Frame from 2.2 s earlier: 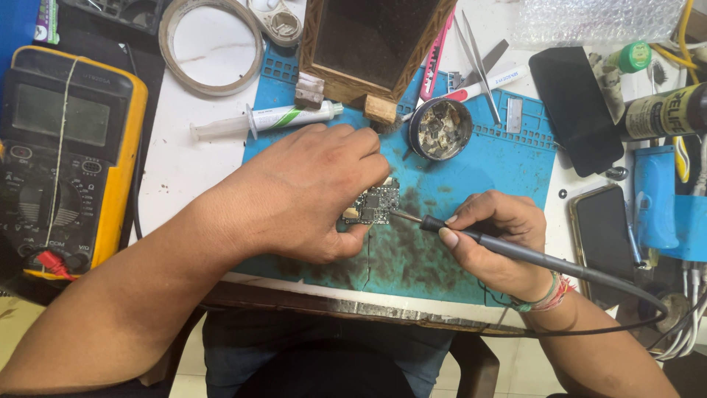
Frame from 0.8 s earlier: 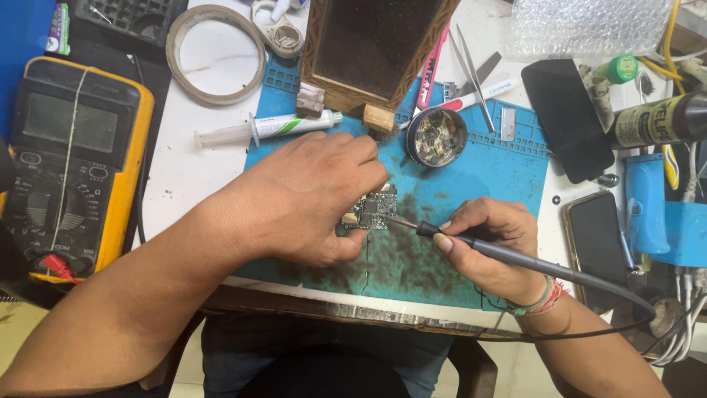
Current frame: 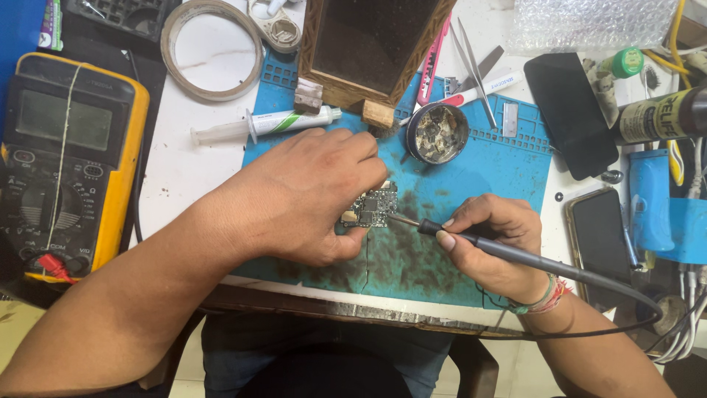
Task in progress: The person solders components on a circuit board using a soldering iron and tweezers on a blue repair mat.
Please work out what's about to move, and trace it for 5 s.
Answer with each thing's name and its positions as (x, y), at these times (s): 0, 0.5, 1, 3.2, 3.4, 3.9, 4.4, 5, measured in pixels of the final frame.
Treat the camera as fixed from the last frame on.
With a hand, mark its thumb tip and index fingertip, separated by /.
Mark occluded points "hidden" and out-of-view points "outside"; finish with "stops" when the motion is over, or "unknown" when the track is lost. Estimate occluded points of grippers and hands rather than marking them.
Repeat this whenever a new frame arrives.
small circuit board: (371, 207) (371, 207) (372, 207) (388, 199) (377, 193) (374, 174) (382, 193) (379, 219)
metal tweezers: (474, 72) (474, 72) (474, 72) (474, 72) (474, 72) (474, 72) (474, 72) (540, 150)
left hand: (357, 239)/(365, 186) (359, 239)/(367, 186) (358, 239)/(366, 186) (401, 213)/(410, 169) (382, 216)/(380, 166) (377, 195)/(349, 147) (390, 212)/(355, 173) (399, 185)/(400, 136)
right hand: (444, 236)/(454, 234) (445, 237)/(455, 234) (445, 237)/(455, 235) (253, 46)/(251, 42) (404, 331)/(387, 323) outside (478, 97)/(512, 92) (565, 119)/(562, 125)

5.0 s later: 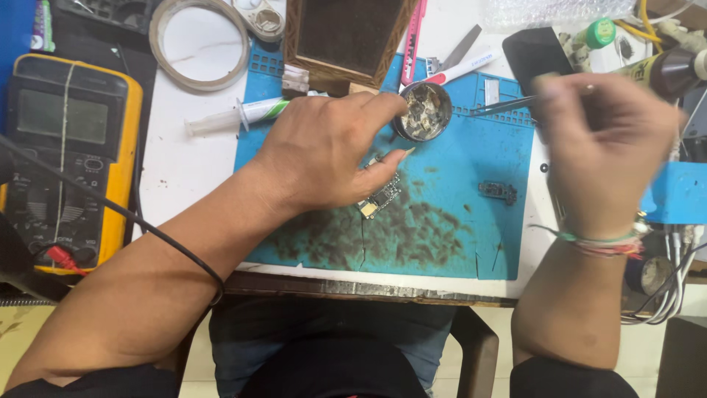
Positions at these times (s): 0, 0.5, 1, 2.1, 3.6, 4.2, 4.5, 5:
metal tweezers: (525, 102) (512, 116) (496, 123) (495, 147) (463, 190) (461, 191) (482, 158) (481, 151)
left hand: (397, 156)/(395, 108) (396, 152)/(402, 118) (395, 154)/(401, 130) (364, 202)/(376, 151) (368, 213)/(377, 161) (367, 214)/(377, 163) (401, 189)/(410, 139) (399, 164)/(408, 110)
right hand: (547, 82)/(544, 89) (470, 119)/(477, 106) (459, 116)/(464, 109) (468, 160)/(462, 145) (445, 200)/(449, 196) (445, 202)/(449, 197) (470, 162)/(475, 157) (473, 147)/(478, 147)

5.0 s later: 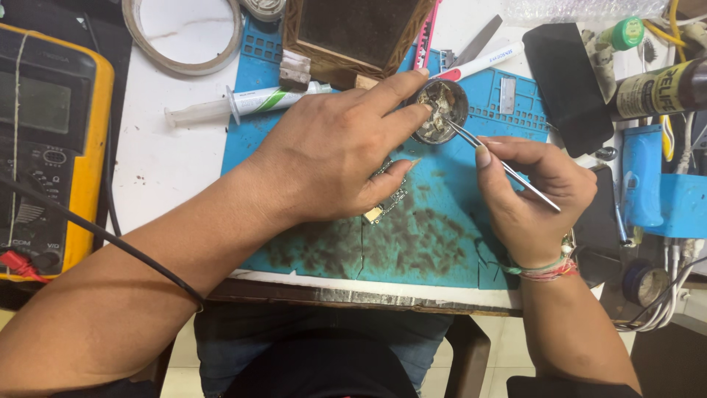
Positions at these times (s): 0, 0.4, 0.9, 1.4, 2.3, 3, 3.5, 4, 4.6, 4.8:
metal tweezers: (504, 166) (488, 167) (488, 160) (512, 149) (482, 202) (477, 204) (472, 208) (464, 220) stops
left hand: (403, 167)/(417, 107) (399, 164)/(412, 112) (397, 158)/(412, 111) (399, 165)/(409, 116) (364, 223)/(374, 162) (370, 217)/(375, 161) stops
right hand: (485, 149)/(492, 149) (471, 151)/(482, 148) (470, 148)/(478, 143) (499, 141)/(498, 141) (459, 196)/(460, 191) (457, 207)/(458, 198) (451, 212)/(451, 203) (445, 218)/(449, 211) stops

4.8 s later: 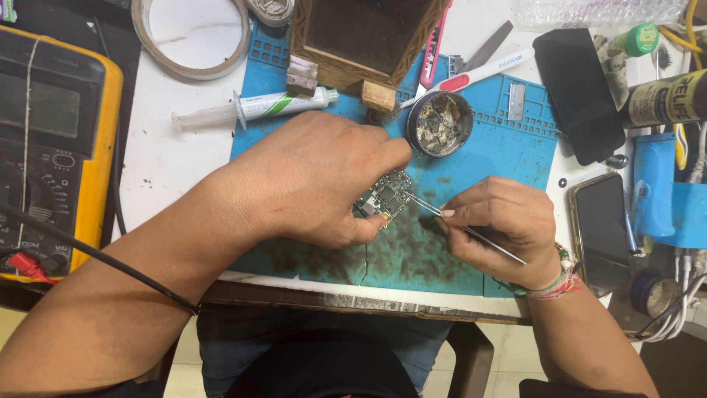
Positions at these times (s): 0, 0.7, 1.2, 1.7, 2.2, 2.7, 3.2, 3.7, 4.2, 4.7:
small circuit board: (386, 195) (385, 194) (386, 194) (385, 196) (385, 195) (385, 196) (396, 194) (408, 192) (418, 190) (418, 190)
metal tweezers: (466, 228) (439, 219) (424, 218) (426, 213) (423, 215) (428, 218) (457, 203) (486, 199) hidden hidden
left hand: (375, 224)/(380, 171) (376, 224)/(377, 173) (376, 225)/(375, 173) (377, 225)/(377, 173) (376, 225)/(378, 173) (377, 227)/(377, 174) (422, 201)/(447, 174) (447, 159)/(437, 159) (450, 151)/(464, 128) (443, 132)/(451, 113)
right hand: (449, 223)/(451, 217) (442, 241)/(440, 228) (438, 242)/(429, 235) (441, 247)/(429, 237) (438, 246)/(426, 238) (438, 243)/(433, 240) (450, 197)/(464, 196) (471, 177)/(473, 166) (259, 14)/(284, 27) (333, 21)/outside

